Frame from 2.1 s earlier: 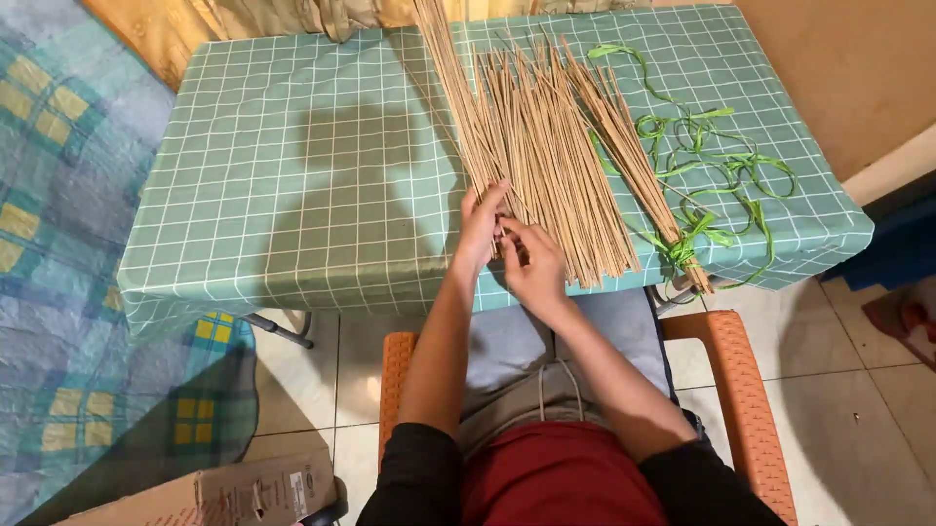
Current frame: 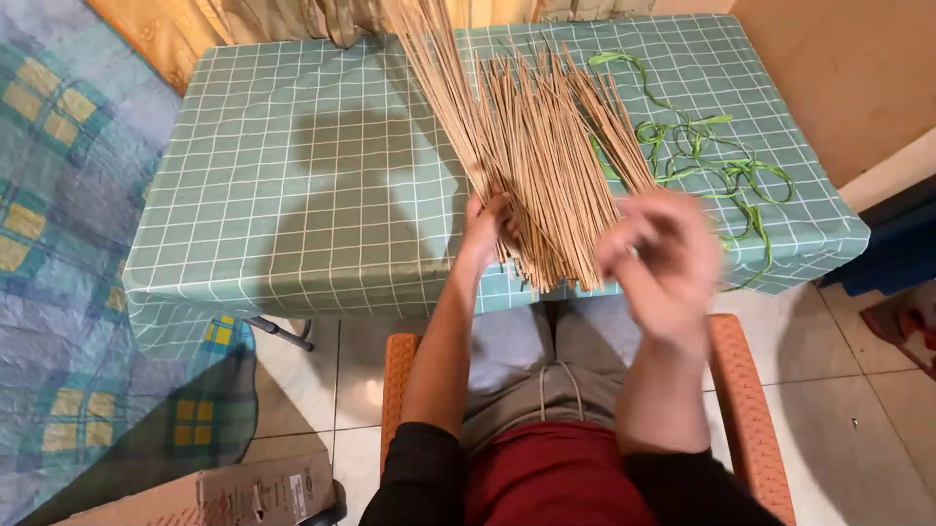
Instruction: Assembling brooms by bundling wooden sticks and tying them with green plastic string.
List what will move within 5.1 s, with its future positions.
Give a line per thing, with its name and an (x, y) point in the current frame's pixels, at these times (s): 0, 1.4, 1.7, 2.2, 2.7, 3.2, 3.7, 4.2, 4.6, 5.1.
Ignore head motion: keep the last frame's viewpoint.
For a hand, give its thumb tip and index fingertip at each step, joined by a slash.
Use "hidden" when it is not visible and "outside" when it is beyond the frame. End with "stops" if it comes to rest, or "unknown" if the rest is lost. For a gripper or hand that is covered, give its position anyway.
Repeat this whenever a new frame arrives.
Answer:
bundle of wooden sticks: (455, 117) (462, 121) (459, 122) (458, 129) (477, 126) (474, 124) (471, 128) (469, 128) (467, 125) (465, 121)
left hand: (507, 194)/(503, 194) (509, 184)/(479, 189) (496, 181)/(499, 186) (468, 174)/(493, 189) (490, 174)/(499, 191) (504, 182)/(499, 189) (493, 175)/(498, 191) stops
right hand: (618, 254)/(638, 217) (501, 249)/(505, 249) (515, 254)/(510, 248) (508, 286)/(526, 265) (495, 269)/(519, 264) (495, 269)/(516, 263) (544, 235)/(565, 246) (555, 246)/(564, 254) (557, 234)/(559, 239) (573, 222)/(573, 227)

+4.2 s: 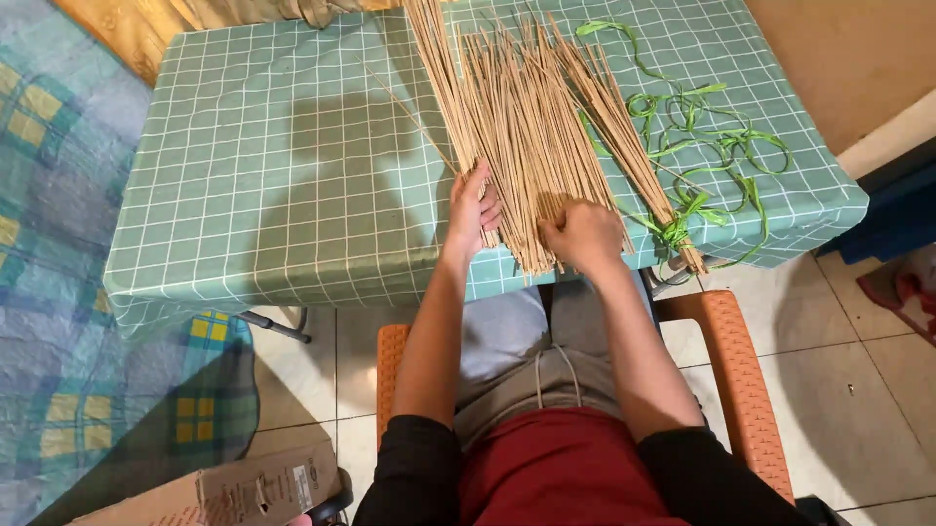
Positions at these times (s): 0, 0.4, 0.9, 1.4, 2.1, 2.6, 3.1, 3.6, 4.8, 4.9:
bundle of wooden sticks: (452, 108) (450, 105) (447, 101) (452, 102) (446, 106) (448, 107) (448, 106) (443, 87) (446, 104) (440, 101)
green plastic string: (711, 167) (711, 167) (711, 167) (711, 167) (711, 167) (711, 167) (711, 167) (714, 156) (598, 10) (586, 70)
left hand: (480, 157)/(486, 175) (479, 157)/(487, 173) (479, 158)/(486, 173) (492, 163)/(489, 173) (478, 158)/(480, 166) (489, 160)/(482, 167) (492, 167)/(487, 174) (490, 169)/(483, 175) (485, 159)/(485, 195) (492, 163)/(489, 200)
right hand: (548, 227)/(557, 235) (549, 216)/(552, 221) (565, 203)/(565, 208) (492, 230)/(495, 233) (513, 256)/(523, 245) (495, 260)/(517, 254) (504, 232)/(533, 235) (670, 131)/(670, 122) (611, 57)/(629, 75) (586, 101)/(592, 111)

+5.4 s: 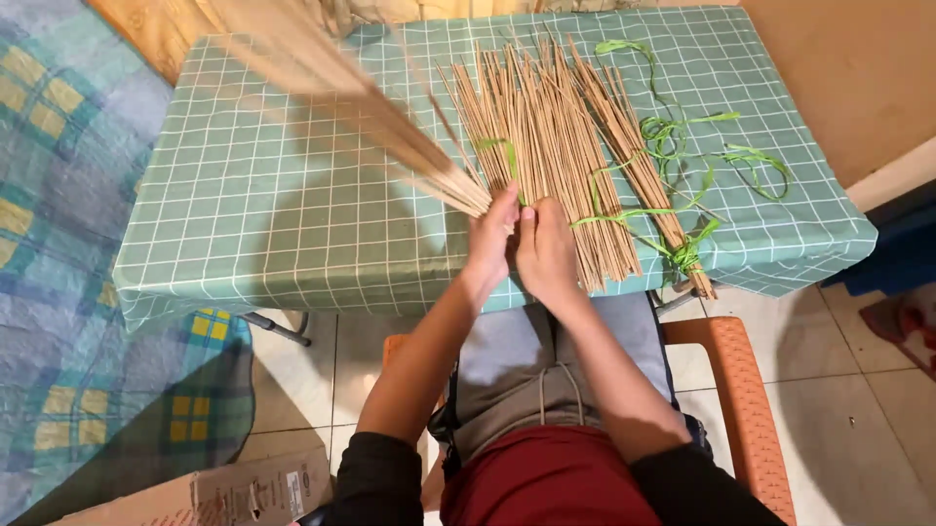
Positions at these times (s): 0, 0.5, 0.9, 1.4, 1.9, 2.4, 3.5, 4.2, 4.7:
bundle of wooden sticks: (380, 124) (345, 189) (354, 207) (375, 227) (368, 230) (324, 231) (348, 226) (371, 225) (369, 222)
green plastic string: (563, 216) (588, 204) (587, 194) (592, 183) (536, 244) (531, 254) (542, 231) (519, 221) (502, 223)
left hand: (515, 181)/(509, 216) (540, 198)/(547, 219) (517, 217)/(531, 224) (499, 208)/(524, 211) (489, 201)/(515, 205) (491, 211)/(504, 214) (520, 225)/(516, 201) (490, 215)/(489, 205) (483, 214)/(477, 199)
right hand: (533, 209)/(528, 220) (559, 204)/(566, 201) (578, 198)/(569, 199) (575, 205)/(569, 200) (532, 258)/(518, 261) (553, 268)/(535, 271) (531, 254)/(517, 248) (547, 241)/(528, 229) (554, 228)/(534, 220)

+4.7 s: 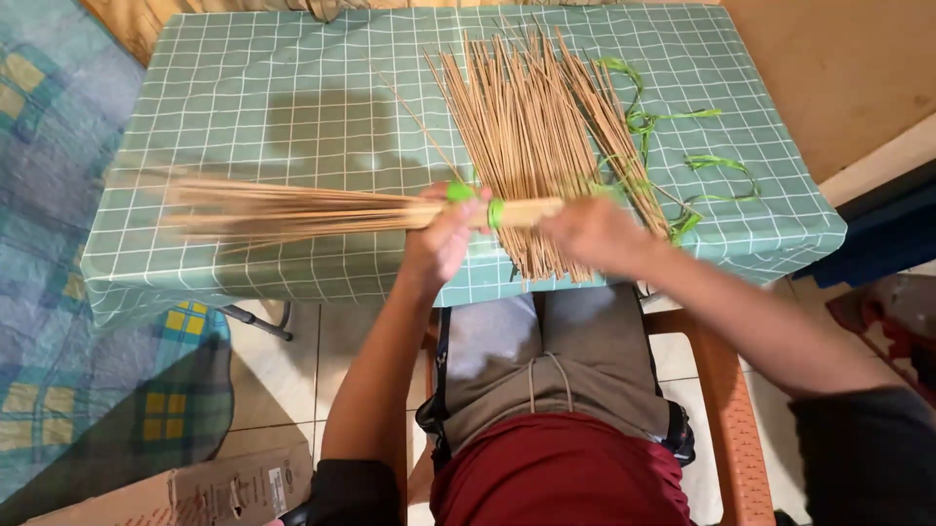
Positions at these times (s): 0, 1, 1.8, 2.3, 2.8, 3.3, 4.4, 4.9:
bundle of wooden sticks: (358, 212) (340, 220) (339, 204) (340, 205) (331, 192) (334, 188) (343, 212) (311, 209)
green plastic string: (496, 213) (497, 203) (507, 237) (509, 253) (529, 255) (523, 243) (493, 206) (517, 211)
left hand: (475, 205)/(469, 190) (474, 194)/(470, 184) (486, 224)/(480, 213) (491, 235)/(488, 224) (508, 240)/(511, 223) (509, 236)/(508, 224) (478, 190)/(471, 188) (503, 209)/(502, 201)
right hand: (546, 219)/(526, 212) (525, 219)/(526, 219) (540, 179)/(511, 176) (548, 185)/(536, 182) (533, 222)/(542, 221) (549, 185)/(547, 195) (497, 251)/(493, 250) (518, 219)/(515, 218)

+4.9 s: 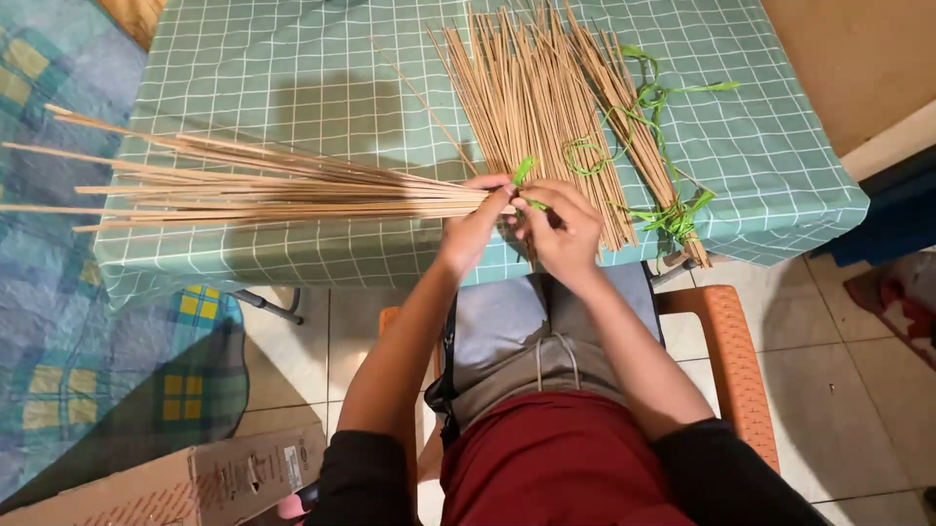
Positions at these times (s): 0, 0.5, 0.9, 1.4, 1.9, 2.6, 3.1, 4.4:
bundle of wooden sticks: (314, 190) (313, 204) (312, 197) (311, 214) (313, 223) stops
green plastic string: (524, 190) (521, 189) (532, 192) (522, 195) (528, 195) (511, 205) (515, 205) (519, 197)
left hand: (510, 188)/(508, 180) (507, 192)/(512, 182) (515, 197)/(518, 187) (521, 198)/(523, 188) (531, 201)/(530, 194) (515, 184)/(519, 181) (521, 196)/(518, 192) (522, 193)/(523, 191)
right hand: (525, 198)/(522, 197) (525, 202)/(521, 195) (520, 204)/(545, 195) (530, 205)/(525, 195) (533, 202)/(546, 193) (526, 210)/(517, 198) (529, 207)/(520, 199) (519, 208)/(530, 186)

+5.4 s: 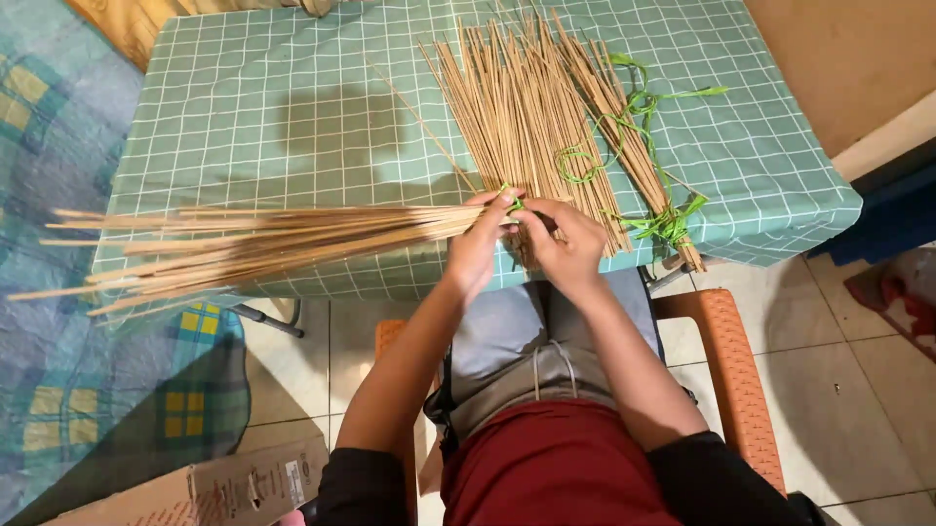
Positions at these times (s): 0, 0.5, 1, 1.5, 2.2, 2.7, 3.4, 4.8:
bundle of wooden sticks: (300, 240) (292, 245) (294, 263) (297, 247) (303, 211) (308, 199) (270, 189) (360, 117)
green plastic string: (512, 203) (526, 205) (529, 204) (533, 214) (526, 219) (524, 217) (444, 182) hidden
left hand: (514, 193)/(518, 194) (533, 202)/(530, 200) (535, 207)/(532, 205) (533, 210)/(531, 212) (525, 217)/(524, 215) (510, 200)/(509, 204) (418, 171)/(417, 173) (524, 231)/(524, 223)
right hand: (515, 209)/(524, 202) (534, 209)/(533, 196) (533, 214)/(530, 192) (534, 212)/(534, 198) (532, 226)/(523, 203) (534, 226)/(530, 199) (584, 242)/(572, 220) (522, 251)/(515, 203)

